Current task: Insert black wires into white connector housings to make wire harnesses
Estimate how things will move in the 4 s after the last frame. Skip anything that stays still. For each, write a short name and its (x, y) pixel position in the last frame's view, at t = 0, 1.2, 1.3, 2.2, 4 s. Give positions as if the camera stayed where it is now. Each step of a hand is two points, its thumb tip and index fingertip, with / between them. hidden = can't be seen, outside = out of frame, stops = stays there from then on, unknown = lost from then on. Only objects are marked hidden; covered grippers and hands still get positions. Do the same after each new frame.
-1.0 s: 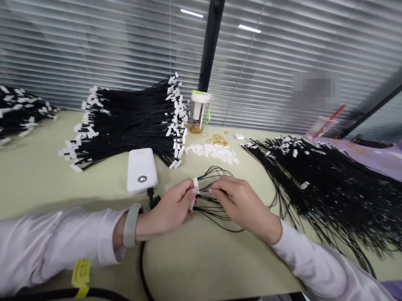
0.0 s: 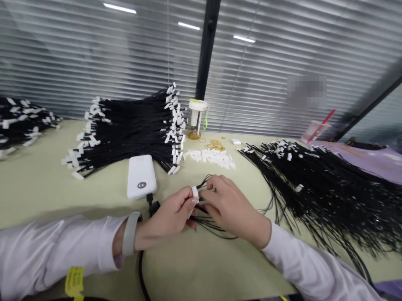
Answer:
black wire harness with white connectors: (206, 213) (129, 60) hidden hidden hidden
left hand: (201, 199)/(196, 209) (91, 68)/(95, 71) (105, 83)/(108, 87) (167, 128)/(174, 122) (203, 169)/(200, 167)
right hand: (205, 202)/(202, 201) (169, 58)/(170, 64) (174, 66)/(177, 69) (246, 153)/(251, 155) (218, 200)/(197, 193)

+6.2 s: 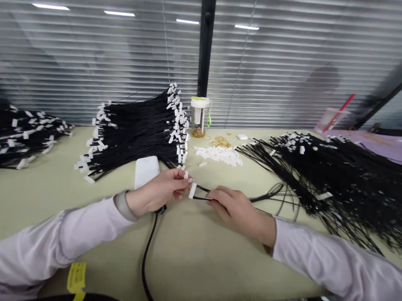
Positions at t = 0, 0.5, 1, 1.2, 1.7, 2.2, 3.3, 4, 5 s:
black wire harness with white connectors: (229, 197) (244, 187) (268, 171) (215, 202) (213, 207) (222, 222) (228, 221) (226, 225) (221, 226)
small white connector housing: (186, 175) (188, 169) (186, 172) (189, 177) (196, 182) (199, 190) (190, 184) (194, 188) (197, 194)
left hand: (195, 182)/(190, 183) (194, 173)/(189, 178) (197, 178)/(185, 183) (199, 181)/(192, 188) (206, 187)/(198, 195) (206, 198)/(198, 204) (201, 187)/(189, 198) (203, 195)/(190, 203) (205, 200)/(193, 209)

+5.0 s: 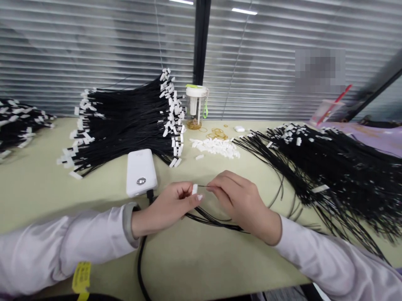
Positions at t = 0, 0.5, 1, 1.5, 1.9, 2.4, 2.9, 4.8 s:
black wire harness with white connectors: (220, 222) (220, 226) (215, 206) (213, 207) (212, 207) (225, 202) (222, 206) hidden
small white connector housing: (195, 189) (195, 194) (188, 175) (191, 176) (192, 177) (189, 174) (191, 177) hidden
left hand: (203, 194)/(190, 204) (205, 200)/(192, 209) (188, 174)/(190, 188) (192, 179)/(194, 192) (193, 179)/(195, 192) (192, 175)/(193, 188) (192, 177)/(194, 192) unknown
right hand: (213, 189)/(208, 190) (210, 194)/(202, 195) (217, 191)/(219, 197) (205, 198)/(213, 211) (210, 195)/(211, 205) (266, 144)/(261, 139) (226, 174)/(223, 163) (137, 241)/(131, 200)

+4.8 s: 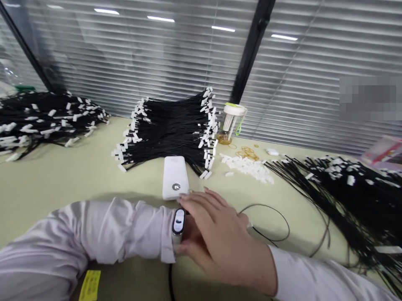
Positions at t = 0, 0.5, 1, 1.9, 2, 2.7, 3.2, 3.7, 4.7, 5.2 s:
black wire harness with white connectors: hidden hidden hidden (251, 220) (248, 220) (249, 233) (246, 234) (265, 235) (252, 239) (252, 239)
small white connector housing: hidden hidden hidden (217, 190) (218, 191) (229, 203) (229, 203) (225, 198) (229, 202) (229, 202)
right hand: (180, 250)/(176, 207) (179, 258)/(174, 214) (248, 214)/(246, 193) (272, 229)/(284, 246) (263, 228)/(269, 241) (241, 234)/(247, 249) (239, 231)/(242, 243) (345, 173)/(342, 164) (252, 210)/(245, 211) (257, 214)/(248, 211)

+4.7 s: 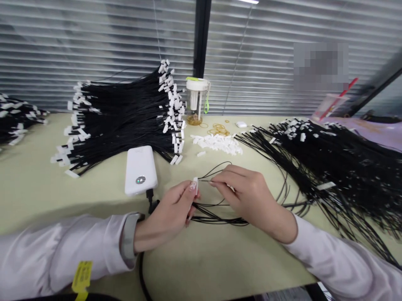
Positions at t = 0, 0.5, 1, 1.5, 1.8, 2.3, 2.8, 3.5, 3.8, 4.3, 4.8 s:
black wire harness with white connectors: (219, 211) (218, 211) (218, 213) (220, 196) (212, 196) (209, 197) (201, 187) (220, 198) (227, 199) (213, 198) (209, 199)
small white connector housing: (195, 181) (196, 182) (197, 185) (187, 176) (186, 175) (189, 176) (183, 168) (197, 177) (197, 175) stops
left hand: (197, 183)/(197, 200) (198, 183)/(198, 201) (200, 185)/(197, 204) (191, 178)/(194, 193) (190, 178)/(194, 192) (191, 179)/(194, 194) (184, 172)/(189, 185) (197, 180)/(198, 195) (198, 177)/(199, 193) (193, 178)/(195, 193) (195, 175)/(197, 189)
right hand: (216, 184)/(212, 186) (222, 186)/(215, 186) (219, 188)/(212, 187) (236, 162)/(247, 170) (220, 200)/(230, 210) (211, 200)/(210, 204) (200, 190)/(213, 202) (208, 200)/(215, 212) (207, 193)/(216, 206) (202, 199)/(211, 211) (207, 192)/(210, 197)

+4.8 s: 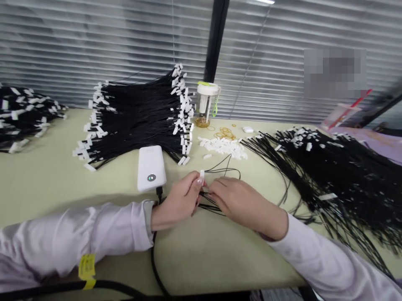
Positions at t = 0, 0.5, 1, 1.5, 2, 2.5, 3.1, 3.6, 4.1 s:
black wire harness with white connectors: (215, 199) (231, 194) (225, 196) (222, 198) (221, 199) (220, 201) (214, 186) (216, 182) (221, 190)
small white connector housing: (202, 175) (198, 168) (200, 171) (202, 173) (203, 175) (206, 179) (195, 169) (191, 166) (201, 177)
left hand: (203, 177)/(203, 189) (202, 171)/(202, 183) (201, 172)/(203, 184) (204, 174)/(204, 187) (205, 178)/(204, 191) (208, 183)/(204, 197) (200, 170)/(201, 183) (195, 168)/(198, 179) (201, 182)/(203, 194)
right hand: (213, 193)/(215, 197) (309, 132)/(306, 117) (229, 177)/(225, 179) (227, 175)/(227, 178) (225, 177)/(223, 180) (222, 180)/(219, 182) (220, 188)/(224, 192) (234, 183)/(246, 195) (214, 199)/(216, 208)

